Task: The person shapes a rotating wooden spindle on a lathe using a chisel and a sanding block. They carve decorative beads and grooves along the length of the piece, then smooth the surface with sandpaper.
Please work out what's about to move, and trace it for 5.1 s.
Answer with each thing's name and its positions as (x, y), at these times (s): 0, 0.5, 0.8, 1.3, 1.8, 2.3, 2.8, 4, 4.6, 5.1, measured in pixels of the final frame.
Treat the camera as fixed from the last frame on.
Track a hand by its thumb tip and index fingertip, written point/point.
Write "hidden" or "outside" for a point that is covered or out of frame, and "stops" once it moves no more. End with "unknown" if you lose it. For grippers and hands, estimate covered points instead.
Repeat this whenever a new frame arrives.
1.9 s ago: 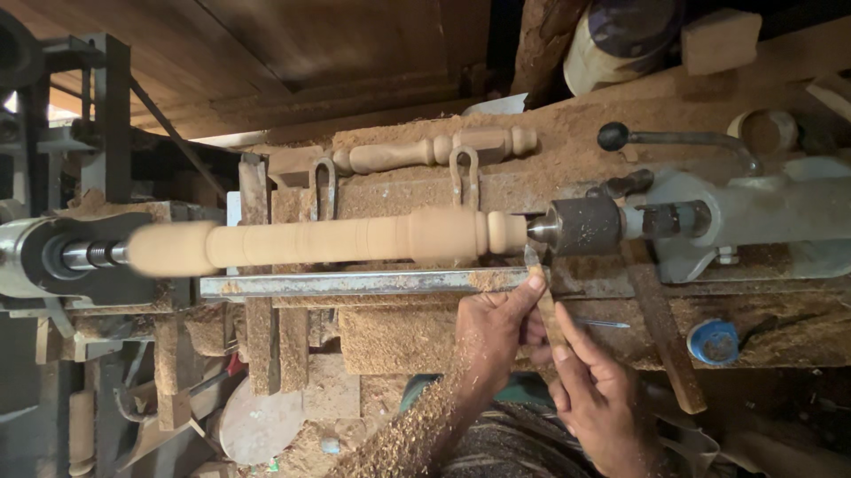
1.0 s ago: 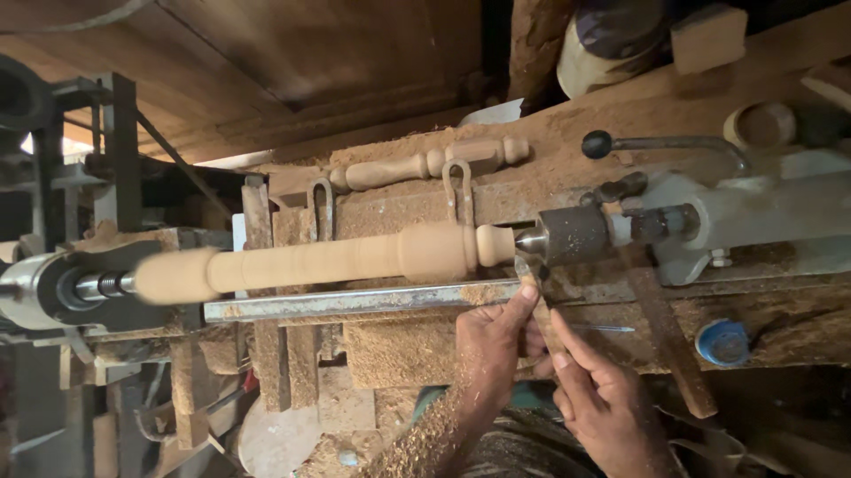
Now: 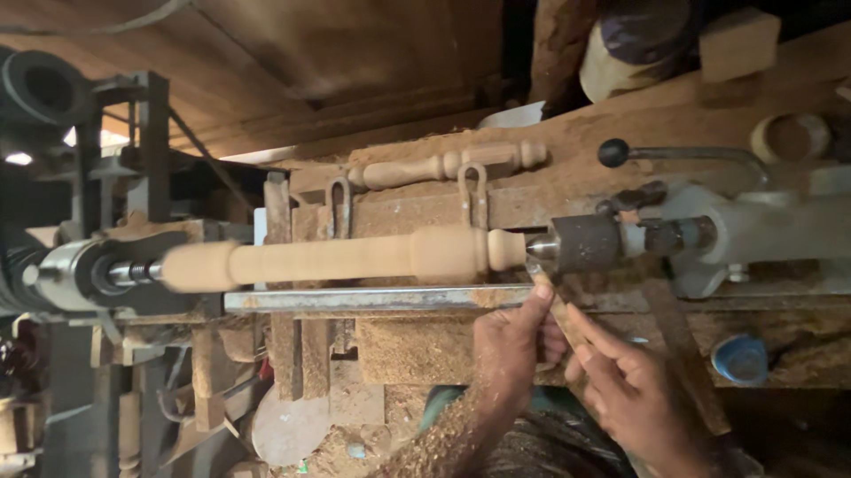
flat metal turning chisel: (573, 332) (580, 326) (587, 328) (457, 388) (438, 365) (441, 362) (437, 365) (432, 366) stops
left hand: (541, 289)/(557, 323) (545, 281)/(565, 316) (549, 287)/(566, 319) (426, 339)/(442, 345) (421, 302)/(436, 324) (419, 300)/(436, 322) (418, 303)/(432, 325) (413, 306)/(427, 329) stops
right hand: (579, 353)/(569, 309) (590, 339)/(579, 303) (593, 345)/(585, 307) (467, 412)/(473, 359) (434, 381)/(450, 335) (438, 377)/(453, 333) (433, 382)/(450, 336) stops

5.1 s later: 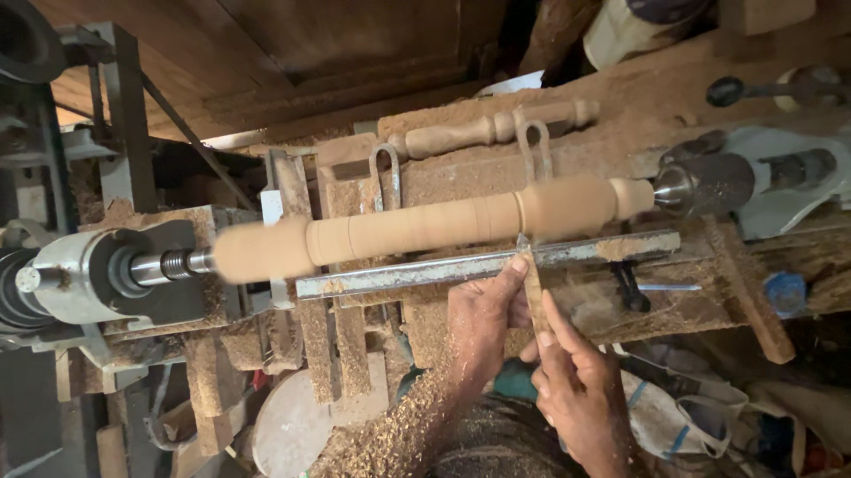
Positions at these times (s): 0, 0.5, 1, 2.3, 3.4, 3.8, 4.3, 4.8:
flat metal turning chisel: (540, 324) (553, 323) (562, 319) (548, 319) (597, 295) (528, 331) (519, 328) (517, 330)
left hand: (516, 266)/(532, 291) (527, 267)/(541, 291) (528, 265)/(540, 291) (522, 262)/(535, 291) (537, 259)/(560, 284) (501, 274)/(514, 303) (494, 270)/(510, 296) (496, 267)/(509, 296)
right hand: (544, 342)/(546, 300) (557, 343)/(556, 298) (567, 339)/(559, 289) (552, 341)/(552, 295) (611, 306)/(591, 272) (536, 353)/(532, 298) (527, 344)/(525, 297) (521, 344)/(523, 297)

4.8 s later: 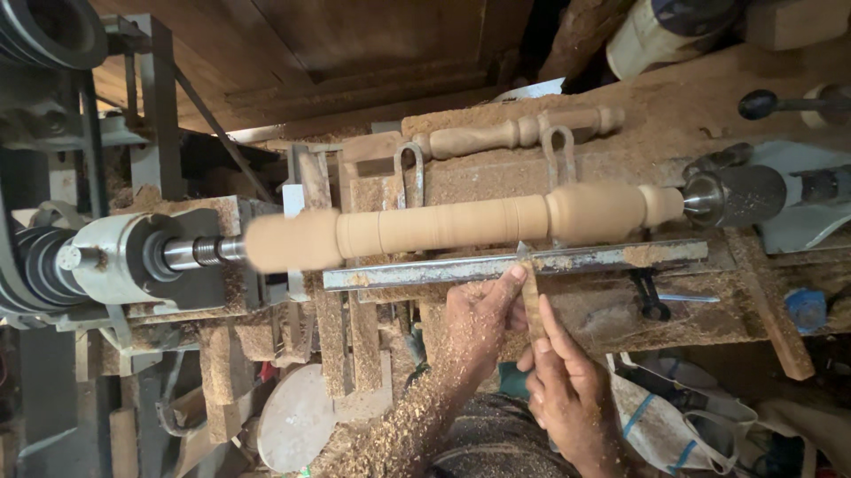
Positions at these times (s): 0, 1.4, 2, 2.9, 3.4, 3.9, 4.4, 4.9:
flat metal turning chisel: (536, 332) (531, 330) (530, 330) (501, 322) (536, 331) (531, 331) stops
left hand: (518, 269)/(528, 298) (510, 271)/(523, 303) (511, 271)/(522, 300) (497, 298)/(506, 319) (512, 273)/(527, 300) (510, 273)/(524, 303) stops
right hand: (539, 346)/(541, 301) (533, 346)/(535, 302) (531, 343)/(535, 299) (495, 349)/(517, 290) (540, 345)/(540, 300) (532, 347)/(535, 301) (528, 346)/(533, 302) (526, 342)/(532, 301)

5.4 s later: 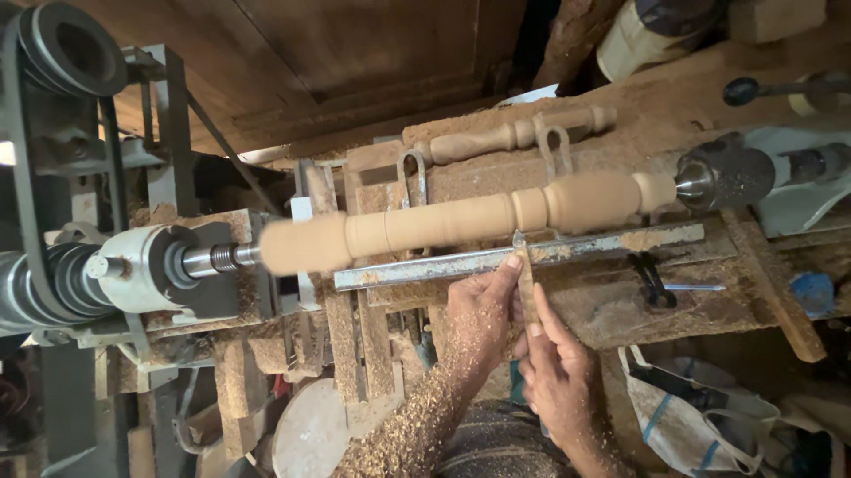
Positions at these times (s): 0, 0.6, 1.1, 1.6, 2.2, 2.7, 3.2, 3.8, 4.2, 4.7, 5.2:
flat metal turning chisel: (531, 319) (529, 318) (510, 329) (462, 323) (457, 323) (560, 320) (569, 312) (573, 306) (572, 312) (584, 308) (557, 318)
left hand: (514, 260)/(525, 298) (511, 259)/(528, 290) (514, 277)/(518, 297) (489, 266)/(484, 301) (480, 276)/(480, 295) (533, 263)/(552, 285) (534, 257)/(555, 283) (530, 256)/(551, 284) (538, 259)/(557, 288) (536, 257)/(556, 283) (530, 260)/(544, 292)
right hand: (530, 328)/(535, 289) (529, 329)/(534, 287) (511, 330)/(526, 279) (472, 319)/(483, 268) (474, 337)/(489, 277) (565, 335)/(560, 296) (574, 331)/(567, 289) (582, 324)/(573, 282) (577, 332)/(572, 287) (592, 324)/(581, 279) (561, 339)/(559, 291)

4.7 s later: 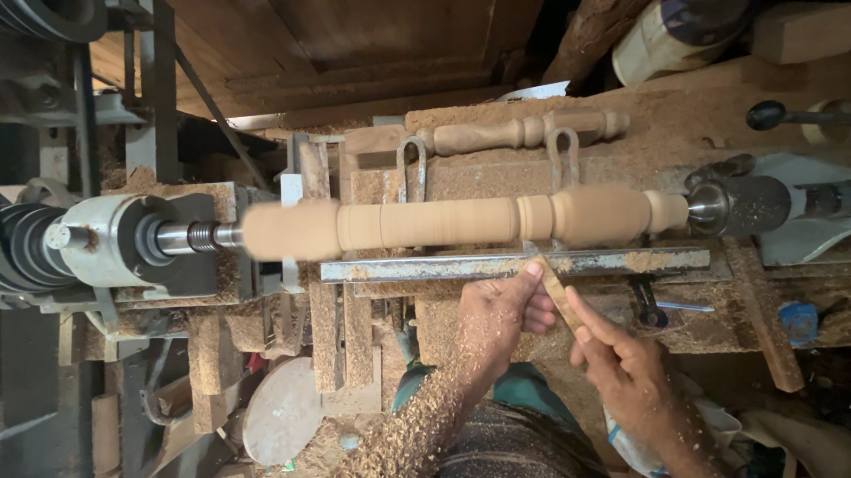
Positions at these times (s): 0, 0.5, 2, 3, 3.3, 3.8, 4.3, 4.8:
flat metal turning chisel: (574, 323) (546, 331) (540, 328) (592, 325) (567, 331) (567, 331) (567, 328) (560, 329)
left hand: (531, 266)/(548, 295) (525, 268)/(535, 302) (520, 265)/(530, 296) (548, 266)/(568, 291) (546, 276)/(561, 305) (543, 271)/(560, 298) (544, 267)/(559, 298) (544, 269)/(555, 303)
right hand: (580, 339)/(573, 291) (547, 351)/(550, 302) (536, 343)/(543, 299) (602, 338)/(590, 290) (570, 348)/(570, 301) (571, 345)/(570, 301) (567, 344)/(569, 300) (559, 348)/(564, 305)

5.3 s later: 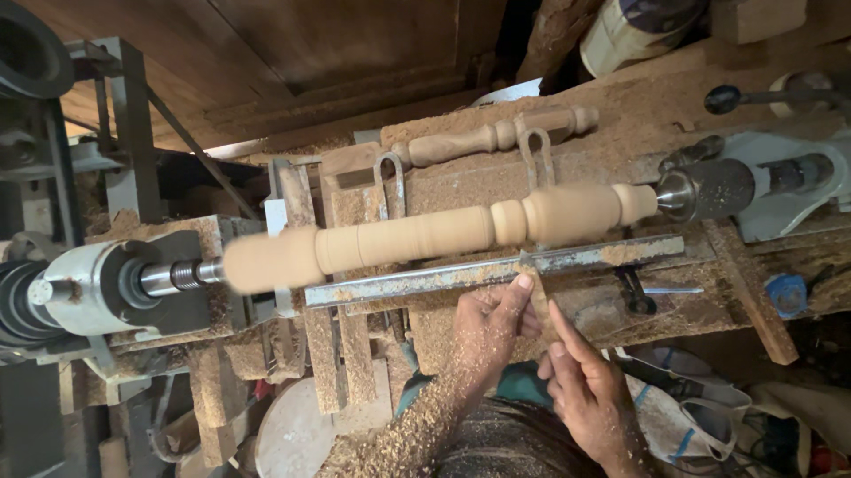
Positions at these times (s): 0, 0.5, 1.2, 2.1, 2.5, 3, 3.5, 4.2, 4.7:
flat metal turning chisel: (551, 335) (627, 369) (569, 318) (558, 319) (555, 320) (548, 322) (553, 316) (603, 359) (553, 330)
left hand: (527, 278)/(542, 305) (616, 429)/(630, 419) (526, 270)/(545, 290) (528, 265)/(545, 294) (528, 264)/(545, 291) (514, 269)/(532, 295) (518, 268)/(532, 293) (620, 462)/(629, 456) (566, 376)/(571, 373)
right hand: (554, 352)/(551, 305) (650, 370)/(617, 335) (571, 324)/(560, 281) (559, 330)/(554, 286) (557, 329)/(557, 284) (549, 332)/(544, 287) (558, 325)/(549, 281) (626, 345)/(596, 316) (548, 311)/(543, 272)

